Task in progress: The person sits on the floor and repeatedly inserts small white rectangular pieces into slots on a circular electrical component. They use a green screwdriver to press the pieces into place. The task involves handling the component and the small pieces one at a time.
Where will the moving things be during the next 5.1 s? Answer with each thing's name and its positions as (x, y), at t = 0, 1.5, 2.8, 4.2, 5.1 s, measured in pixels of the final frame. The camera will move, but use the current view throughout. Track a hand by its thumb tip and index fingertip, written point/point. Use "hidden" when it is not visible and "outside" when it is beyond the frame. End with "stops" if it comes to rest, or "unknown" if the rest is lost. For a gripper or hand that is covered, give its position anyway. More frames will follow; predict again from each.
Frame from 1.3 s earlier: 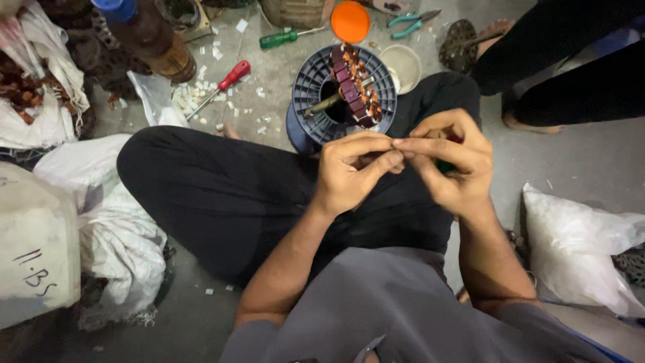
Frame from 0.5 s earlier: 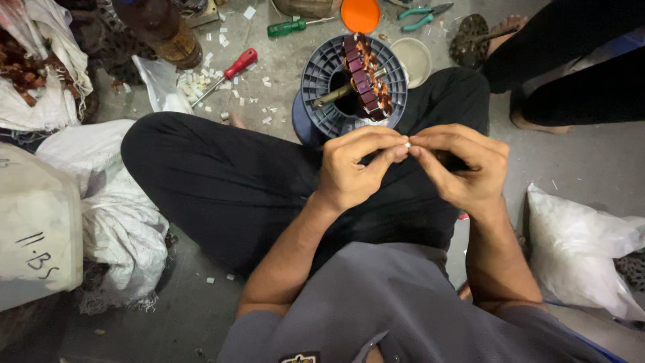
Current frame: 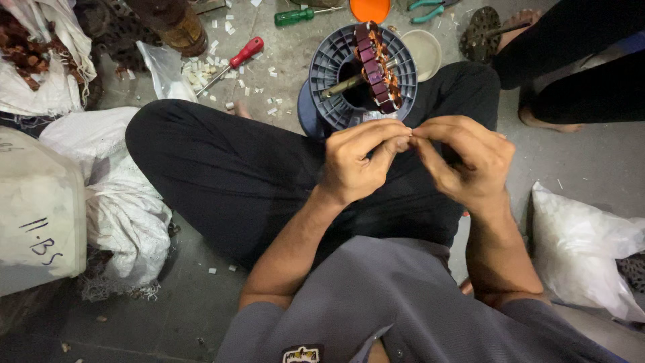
purple stator with copper windings: (377, 67) (354, 77) (359, 76) (364, 76) (369, 82)
green-handled screwdriver: hidden hidden hidden (465, 89) (420, 97)
small white rectangular piece: (411, 136) (360, 73) hidden hidden hidden
left hand: (402, 134)/(404, 128) (359, 83)/(361, 58) (360, 99)/(356, 50) (385, 116)/(356, 40) (365, 87)/(368, 60)
right hand: (417, 136)/(422, 131) (372, 90)/(364, 76) (377, 72)/(377, 62) (430, 87)/(505, 73) (395, 86)/(443, 103)

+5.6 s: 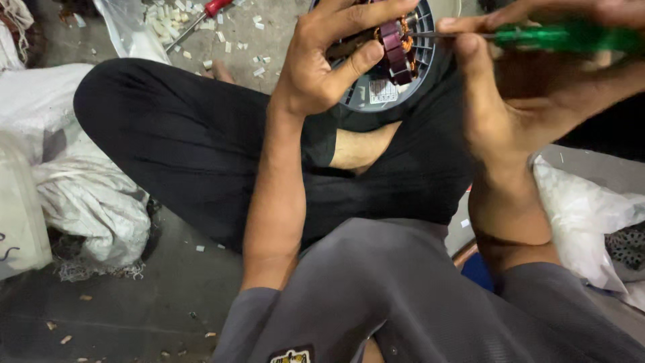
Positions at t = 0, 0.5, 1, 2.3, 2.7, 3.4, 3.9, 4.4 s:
purple stator with copper windings: (396, 48) (396, 49) (395, 27) (398, 35) stops
green-handled screwdriver: (529, 37) hidden hidden outside (531, 120) (495, 160) (484, 157) (499, 144)
left hand: (382, 49)/(398, 8) (390, 49)/(402, 11) (369, 53)/outside (329, 80)/(332, 54) (443, 141)/(443, 114) (426, 132)/(429, 122) (434, 129)/(435, 127) (440, 144)/(444, 125)
right hand: (469, 36)/(607, 22) (444, 22)/(452, 9) outside outside (471, 117)/(482, 109) (452, 137)/(461, 129) (450, 130)/(458, 128) (451, 126)/(462, 120)

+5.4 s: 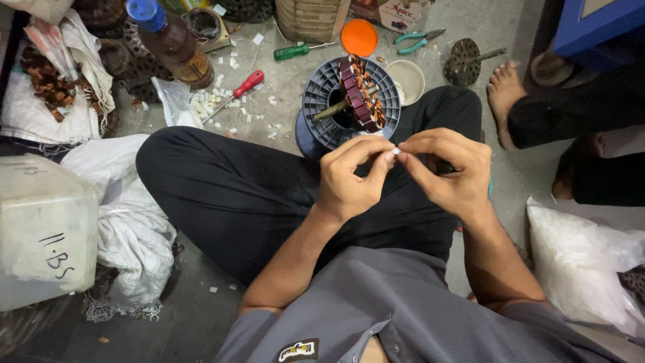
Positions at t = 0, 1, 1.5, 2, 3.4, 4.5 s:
purple stator with copper windings: (361, 94) (361, 94) (364, 105) (363, 103) (371, 103) (374, 104)
small white rectangular piece: (396, 151) (374, 124) (368, 106) (363, 101) hidden hidden
left hand: (389, 149)/(391, 145) (359, 136)/(355, 121) (355, 116)/(357, 84) (354, 114)/(357, 86) (357, 119)/(350, 89) (359, 114)/(352, 94)
right hand: (403, 154)/(407, 146) (382, 129)/(381, 115) (374, 108)/(374, 104) (376, 111)/(371, 105) (381, 99)/(379, 97) unknown

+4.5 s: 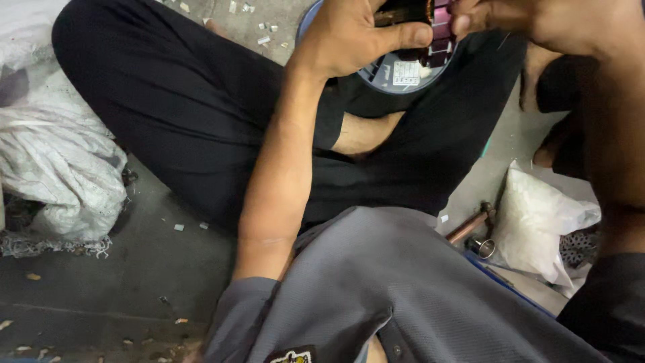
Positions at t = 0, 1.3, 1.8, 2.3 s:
purple stator with copper windings: (439, 28) (445, 41) (444, 43) (442, 45)
green-handled screwdriver: hidden (543, 101) (525, 109) (524, 101)
left hand: (425, 40)/(424, 6) (423, 56)/(437, 3) (428, 53)/(435, 15) (422, 58)/(430, 23)

